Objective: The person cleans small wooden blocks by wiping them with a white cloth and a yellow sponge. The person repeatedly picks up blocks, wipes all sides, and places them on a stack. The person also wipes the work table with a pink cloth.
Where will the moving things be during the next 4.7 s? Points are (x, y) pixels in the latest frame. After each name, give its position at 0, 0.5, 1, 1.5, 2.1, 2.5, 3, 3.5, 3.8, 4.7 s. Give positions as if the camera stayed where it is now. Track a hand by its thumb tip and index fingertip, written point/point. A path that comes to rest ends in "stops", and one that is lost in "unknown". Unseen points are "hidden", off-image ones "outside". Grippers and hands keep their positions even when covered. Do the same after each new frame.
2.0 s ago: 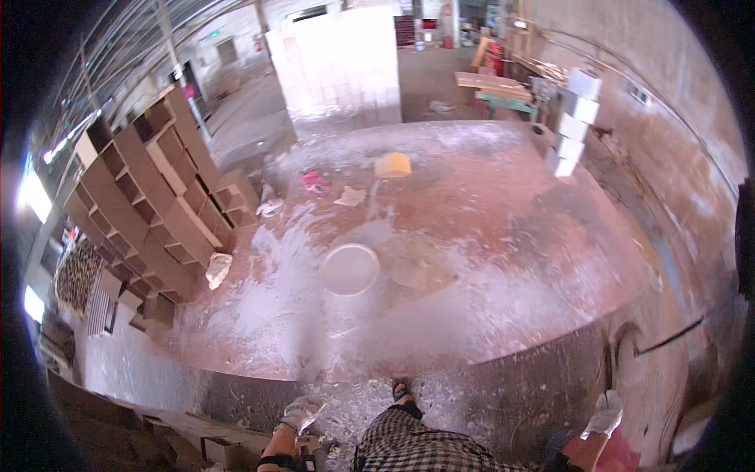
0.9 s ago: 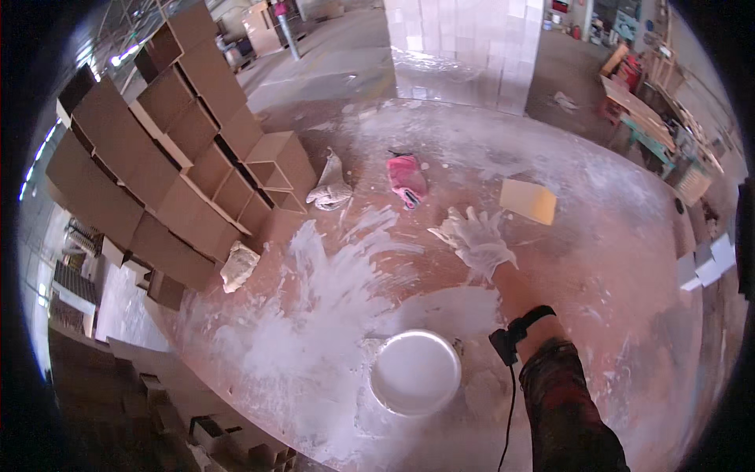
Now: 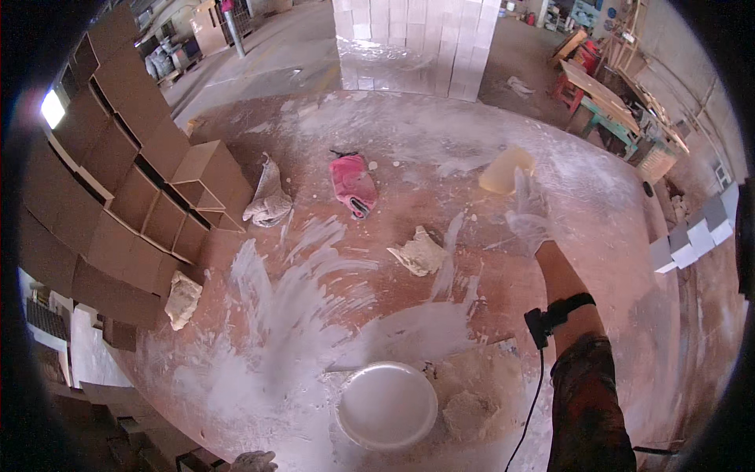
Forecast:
yellow sponge: (506, 171) (511, 177) (522, 189) (540, 204) (502, 388) stops
crumpled cream rag: (419, 253) (419, 253) (419, 253) (419, 253) (419, 253) (411, 254) (470, 302) (468, 367) (459, 409) (449, 390)
left hand: (274, 465)/(271, 455) outside/(270, 462) (279, 456)/(277, 446) (271, 471)/(266, 464) (270, 471)/(265, 463) outside outside/(265, 464) (232, 471)/(230, 462) outside/(202, 462) (200, 261)/(204, 245)
right hand: (514, 210)/(517, 175) (511, 193)/(521, 165) (519, 191)/(532, 165) (543, 227)/(537, 204) (503, 327)/(495, 294) (420, 272)/(411, 243) (486, 309)/(469, 293) (463, 377)/(475, 359) (431, 433)/(439, 410) outside/(384, 462)

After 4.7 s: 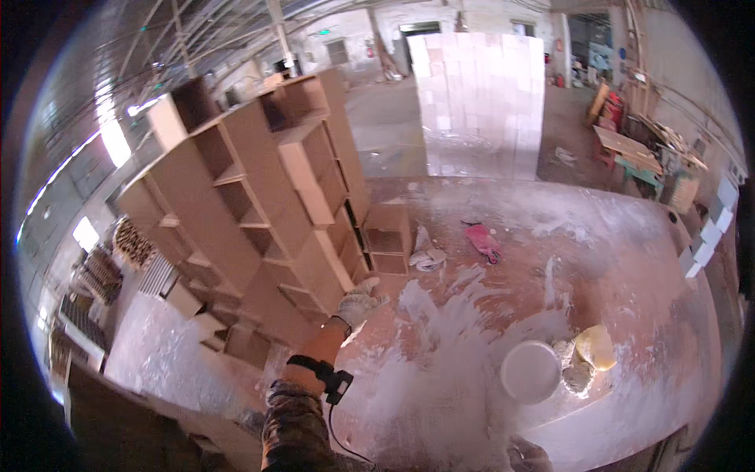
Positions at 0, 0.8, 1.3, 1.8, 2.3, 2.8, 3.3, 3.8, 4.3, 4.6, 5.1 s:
paint-soaked white cloth: (577, 378) (577, 378) (588, 381) (579, 392) (505, 435) (497, 429) (505, 421) (515, 444) (512, 417) (512, 433) (520, 435)
small open wooden box: (387, 229) (395, 228) (419, 414) (485, 432) (477, 441) (477, 440) (469, 440) (474, 443) (470, 443) (477, 439) (479, 439)
left hand: (375, 294)/(375, 284) (394, 229)/(390, 228) (393, 415)/(391, 400) (458, 429)/(467, 422) (456, 439)/(466, 431) (460, 441)/(465, 432) (448, 442)/(458, 432) (451, 439)/(459, 432) (444, 440)/(453, 432) (454, 440)/(460, 432) (457, 440)/(462, 431)
right hand: (519, 452)/(515, 443) (572, 411)/(579, 393) (590, 395)/(589, 385) (596, 406)/(581, 385) (498, 453)/(497, 434) (505, 448)/(502, 438) (498, 431)/(494, 428) (506, 459)/(501, 454) (506, 429)/(504, 419) (504, 440)/(506, 432) (519, 436)/(515, 430)

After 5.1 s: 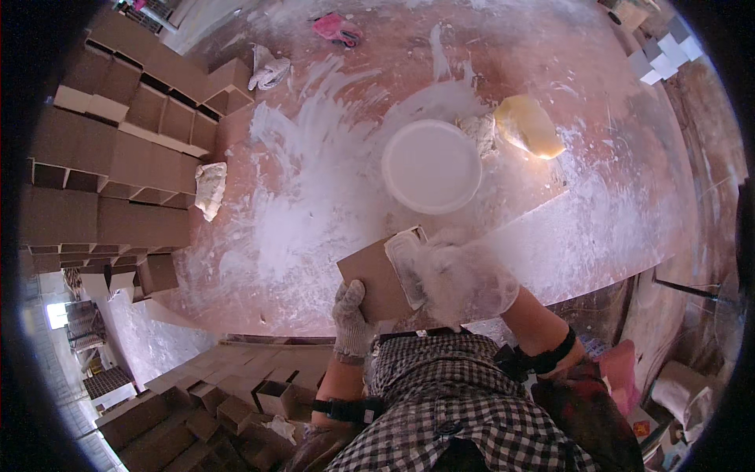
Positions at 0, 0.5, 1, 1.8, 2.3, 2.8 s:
paint-soaked white cloth: (431, 269) (402, 256) (415, 245) (407, 241) (406, 301) (443, 270)
right hand: (434, 269)/(426, 259) (417, 311)/(407, 274) (406, 265)/(406, 244) (402, 248)/(399, 244) (415, 316)/(398, 306) (439, 286)/(434, 276)

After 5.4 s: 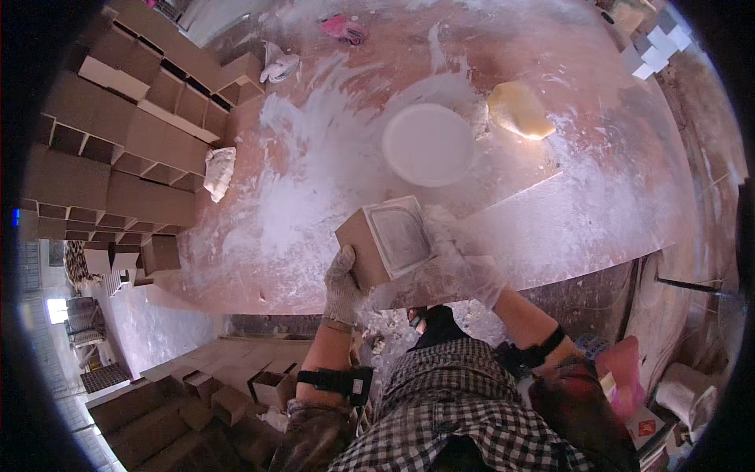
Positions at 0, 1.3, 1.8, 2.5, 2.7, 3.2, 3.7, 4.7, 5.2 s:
paint-soaked white cloth: (439, 229) (416, 230) (432, 237) (390, 202) (424, 248) (448, 261) (460, 153) (435, 243) (424, 207)
small open wooden box: (385, 242) (393, 235) (403, 230) (403, 233) (405, 234) (404, 233) (406, 233) stops
left hand: (343, 250)/(362, 237) (378, 233)/(383, 221) (415, 271)/(401, 253) (424, 267)/(417, 257) (422, 273)/(416, 263) (420, 269)/(419, 263) (420, 271)/(418, 267) (431, 268)/(426, 260) (437, 264)/(431, 255)
right hand: (438, 245)/(431, 226) (427, 253)/(412, 233) (437, 254)/(423, 250) (419, 230)/(396, 222) (431, 258)/(413, 264) (464, 274)/(442, 273) (466, 165)/(447, 153) (444, 250)/(423, 242) (444, 231)/(417, 230)

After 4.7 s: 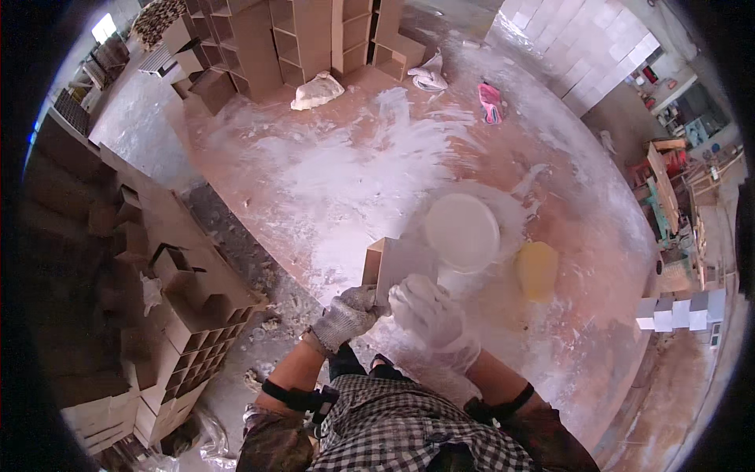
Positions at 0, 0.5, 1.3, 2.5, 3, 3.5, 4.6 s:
paint-soaked white cloth: (410, 297) (425, 268) (409, 295) (448, 319) (422, 253) (414, 263) (418, 237)
left hand: (385, 311)/(387, 302) (394, 312)/(396, 302) (394, 314)/(394, 301) (403, 303)/(405, 289) (390, 313)/(392, 285) (388, 301)/(387, 291) (401, 288)/(404, 281)
right hand: (411, 307)/(405, 288) (420, 296)/(406, 278) (413, 305)/(398, 289) (431, 345)/(429, 323) (416, 268)/(416, 246) (406, 274)/(404, 259) (413, 240)/(410, 245)

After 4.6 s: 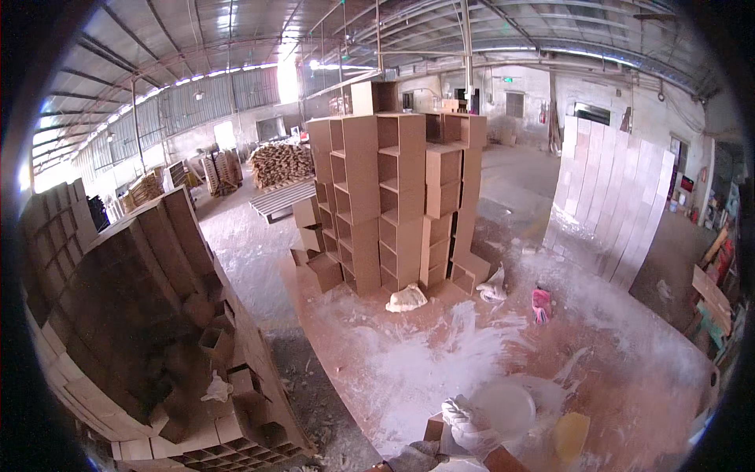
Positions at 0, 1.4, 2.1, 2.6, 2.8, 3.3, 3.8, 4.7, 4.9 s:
paint-soaked white cloth: (458, 413) (469, 446) (451, 423) (453, 448) (463, 430) (456, 406) (456, 411) (437, 408) (458, 423)
small open wooden box: (445, 437) (443, 437) (428, 421) (426, 430) (432, 433) (435, 432) (436, 432) (433, 441) (436, 441)
left hand: (439, 454)/(443, 449) (447, 451)/(453, 441) (433, 451)/(432, 444) (431, 460)/(430, 451) (435, 460)/(436, 452) (441, 461)/(437, 454) (444, 461)/(444, 452) (421, 468)/(423, 464) (426, 467)/(430, 464)
right hand: (454, 415)/(451, 418) (465, 456)/(462, 444) (447, 437)/(442, 424) (450, 454)/(447, 441) (454, 443)/(453, 425) (447, 422)/(445, 407) (449, 427)/(442, 413) (434, 419)/(421, 412) (460, 435)/(450, 419)

